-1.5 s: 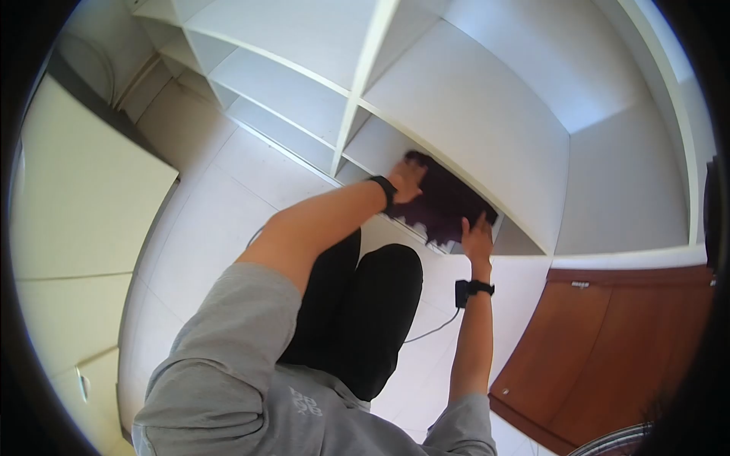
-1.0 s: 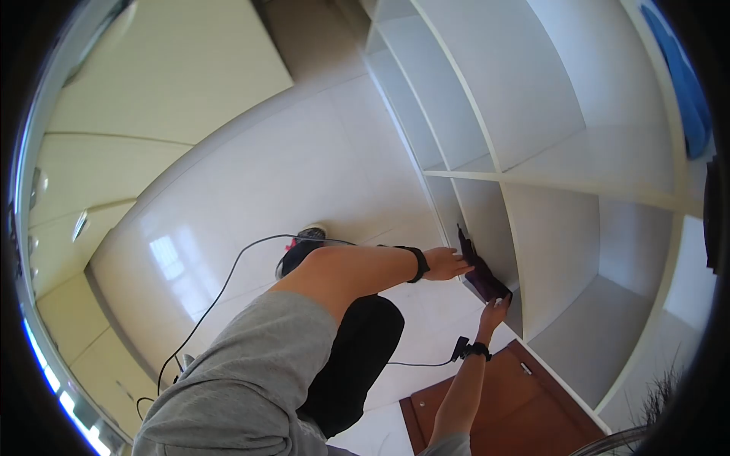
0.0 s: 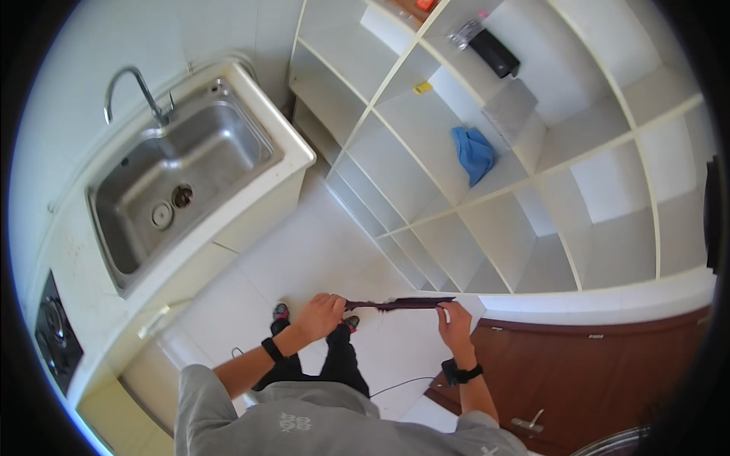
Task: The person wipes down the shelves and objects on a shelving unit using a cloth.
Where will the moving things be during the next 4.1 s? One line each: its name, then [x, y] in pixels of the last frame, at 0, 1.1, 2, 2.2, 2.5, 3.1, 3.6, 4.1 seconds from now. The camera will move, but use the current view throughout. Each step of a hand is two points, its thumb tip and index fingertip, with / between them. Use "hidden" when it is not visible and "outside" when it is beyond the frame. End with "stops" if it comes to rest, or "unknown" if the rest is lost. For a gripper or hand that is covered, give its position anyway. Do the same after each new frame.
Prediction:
dark purple cloth: [399, 303] [391, 327] [457, 194] [488, 181] [516, 179] [487, 160] [521, 178] [519, 158]
gray folded mop pad: [510, 109] [510, 109] [522, 137] [541, 182] [565, 265] [599, 219] [560, 201] [552, 182]
left hand: [340, 313]/[339, 306] [367, 332]/[378, 328] [445, 182]/[450, 177] [482, 177]/[485, 173] [504, 169]/[509, 166] [486, 158]/[488, 156] [513, 164]/[515, 163] [513, 133]/[516, 131]
right hand: [439, 308]/[441, 306] [505, 219]/[508, 210] [546, 175]/[551, 166] [578, 240]/[585, 231] [603, 312]/[610, 312] [631, 252]/[635, 254] [603, 229]/[609, 233] [595, 204]/[601, 202]

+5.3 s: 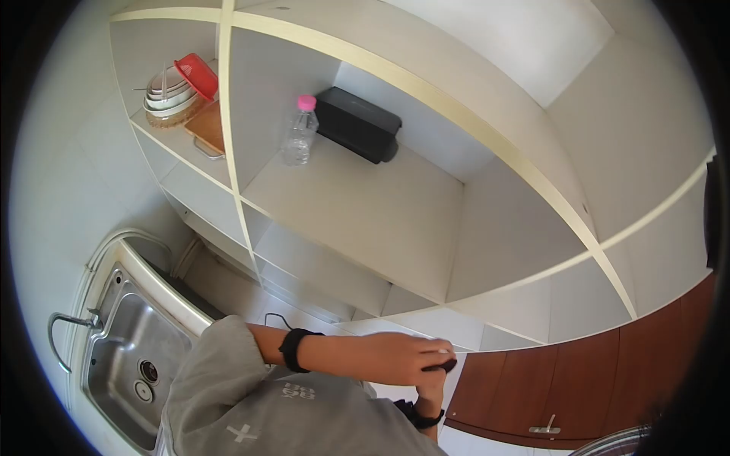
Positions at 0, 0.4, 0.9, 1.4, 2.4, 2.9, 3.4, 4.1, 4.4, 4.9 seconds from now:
dark purple cloth: [440, 366] [399, 356] [397, 371] [410, 368] [407, 370] [431, 310] [419, 295] [414, 296] [409, 298] [417, 294]
black cardboard box: [357, 124] [357, 124] [355, 121] [368, 144] [414, 197] [402, 197] stops
left hand: [424, 370]/[433, 368] [399, 286]/[415, 276] [373, 152]/[387, 132] [394, 170]/[409, 160] [426, 180]/[449, 151] [403, 180]/[409, 129] [398, 186]/[404, 137] [378, 195]/[381, 157] [378, 193]/[382, 156] [373, 191]/[376, 158]
right hand: [412, 356]/[423, 338] [433, 375]/[437, 363] [414, 382]/[443, 377] [415, 368]/[431, 366] [424, 370]/[419, 364] [467, 306]/[472, 278] [441, 229]/[469, 217] [436, 239]/[466, 225] stops

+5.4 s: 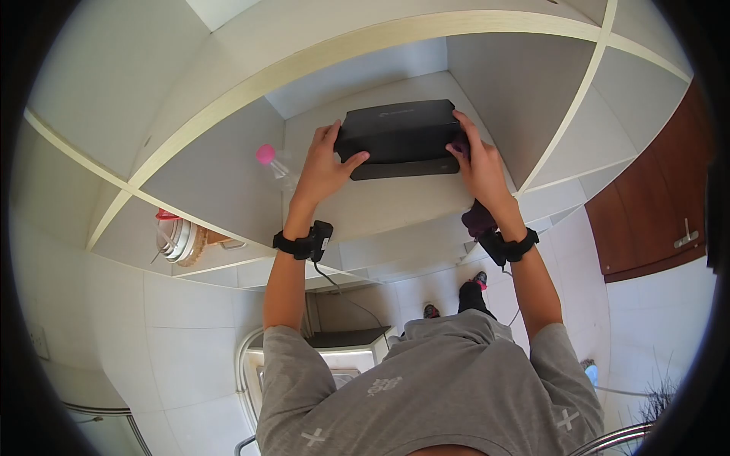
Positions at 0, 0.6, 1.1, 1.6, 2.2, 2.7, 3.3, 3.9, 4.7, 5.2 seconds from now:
dark purple cloth: [477, 214] [481, 212] [483, 213] [482, 217] [453, 177] [448, 173] [449, 171] [440, 156] [467, 223] [464, 220]
black cardboard box: [400, 139] [398, 141] [398, 142] [400, 141] [409, 133] [402, 135] [400, 135] [394, 134] [388, 136] [375, 140]
left hand: [366, 154]/[339, 124] [357, 152]/[346, 122] [358, 149]/[350, 121] [364, 162]/[349, 122] [445, 161]/[454, 141] [439, 153]/[447, 136] [422, 149]/[436, 129] [417, 139]/[432, 119] [417, 153]/[443, 133] [326, 144]/[306, 114]
right hand: [452, 147]/[458, 111] [466, 159]/[457, 121] [460, 153]/[456, 122] [461, 168]/[460, 135] [442, 175]/[462, 139] [446, 178]/[455, 142] [440, 171]/[451, 152] [433, 152]/[440, 155] [439, 158]/[439, 154] [422, 155]/[435, 115]

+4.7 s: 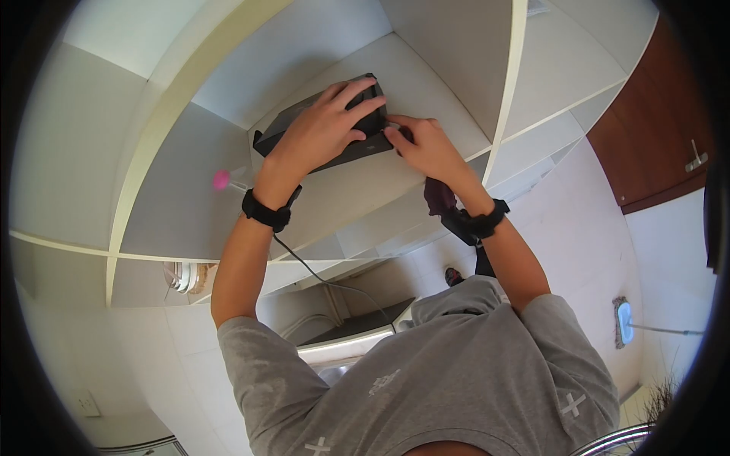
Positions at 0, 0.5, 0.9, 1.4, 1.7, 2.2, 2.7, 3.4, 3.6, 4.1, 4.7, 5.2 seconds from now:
dark purple cloth: [438, 194] [426, 194] [417, 202] stops
black cardboard box: [325, 125] [312, 134] [315, 138] [321, 136] [322, 136] [322, 132] [324, 131] [345, 135] stops
left hand: [360, 134]/[381, 105] [271, 151]/[245, 129] [282, 152]/[261, 135] [291, 154]/[268, 129] [285, 163]/[266, 132] [283, 158]/[259, 131] [285, 157]/[263, 129] [308, 182]/[293, 162] [306, 182]/[293, 161] [308, 181]/[295, 162] [303, 191]/[297, 165] [313, 189]/[296, 166]
right hand: [387, 132]/[389, 125] [363, 136]/[364, 89] [360, 129]/[357, 89] [371, 120]/[369, 79] [371, 123]/[372, 81] [379, 125]/[378, 102] [386, 121]/[384, 107] [414, 109]/[409, 88] stops

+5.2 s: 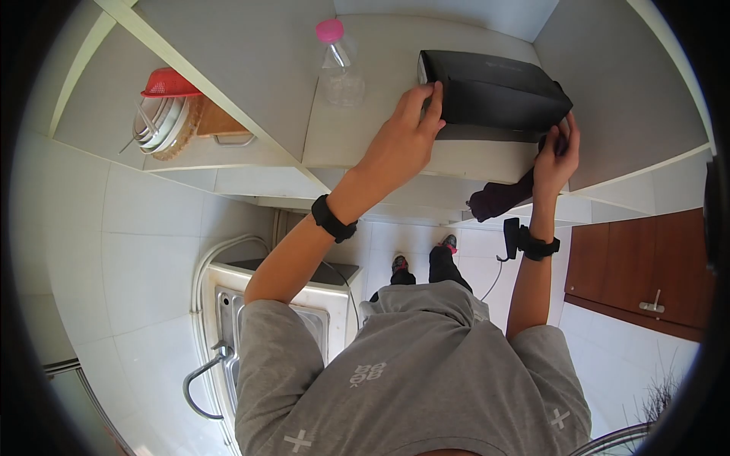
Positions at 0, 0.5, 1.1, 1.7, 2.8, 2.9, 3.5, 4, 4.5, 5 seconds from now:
dark purple cloth: [502, 197] [504, 196] [506, 198] [511, 200] [514, 197] [514, 197] [464, 182] [460, 179] [467, 179] [471, 180]
black cardboard box: [493, 96] [496, 100] [500, 103] [505, 102] [501, 92] [499, 90] [475, 81] [464, 77] [476, 78] [483, 78]
left hand: [435, 121]/[444, 88] [436, 116]/[449, 94] [459, 133]/[445, 102] [464, 117]/[450, 96] [458, 109]/[443, 78] [457, 108]/[441, 76] [445, 112]/[432, 87] [450, 110]/[424, 76] [454, 110]/[432, 69] [448, 109]/[433, 72]
right hand: [554, 128]/[565, 111] [554, 129]/[567, 112] [549, 126]/[565, 112] [540, 122]/[567, 112] [543, 120]/[565, 112] [547, 126]/[566, 115] [481, 107]/[454, 64] [482, 111]/[442, 72] [480, 115]/[443, 82] [479, 114]/[444, 84]

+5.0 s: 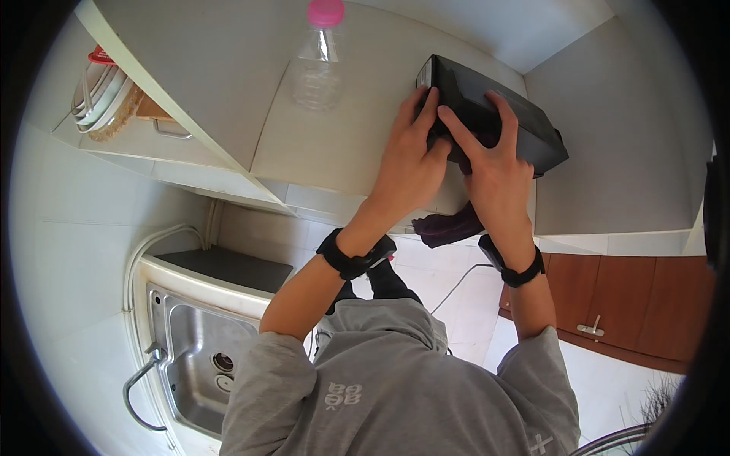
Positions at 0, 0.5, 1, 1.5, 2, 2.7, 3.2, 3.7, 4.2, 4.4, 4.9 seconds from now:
dark purple cloth: [452, 225] [496, 231] [522, 242] [510, 249] [513, 285] [539, 325] [554, 338] [564, 356] [583, 344] [595, 344] [618, 305]
black cardboard box: [492, 115] [521, 131] [520, 135] [518, 136] [522, 168] [520, 174] [520, 174] [520, 174] [520, 174] [520, 174] hidden
left hand: [440, 138]/[431, 91] [471, 152]/[493, 95] [486, 156]/[509, 120] [474, 160]/[499, 134] [491, 106]/[474, 80] [493, 332]/[500, 320] [533, 335]/[536, 319] [547, 342]/[558, 326] [535, 299]/[536, 283] [611, 311]/[613, 285] unknown
right hand: [473, 151]/[447, 111] [560, 173]/[581, 143] [548, 170]/[562, 151] [531, 181]/[554, 158] [538, 226]/[561, 208] [595, 317]/[585, 295] [603, 310]/[576, 317] [587, 352]/[601, 339] [634, 343]/[638, 336] [654, 329]/[657, 319] [679, 297]/[675, 281]

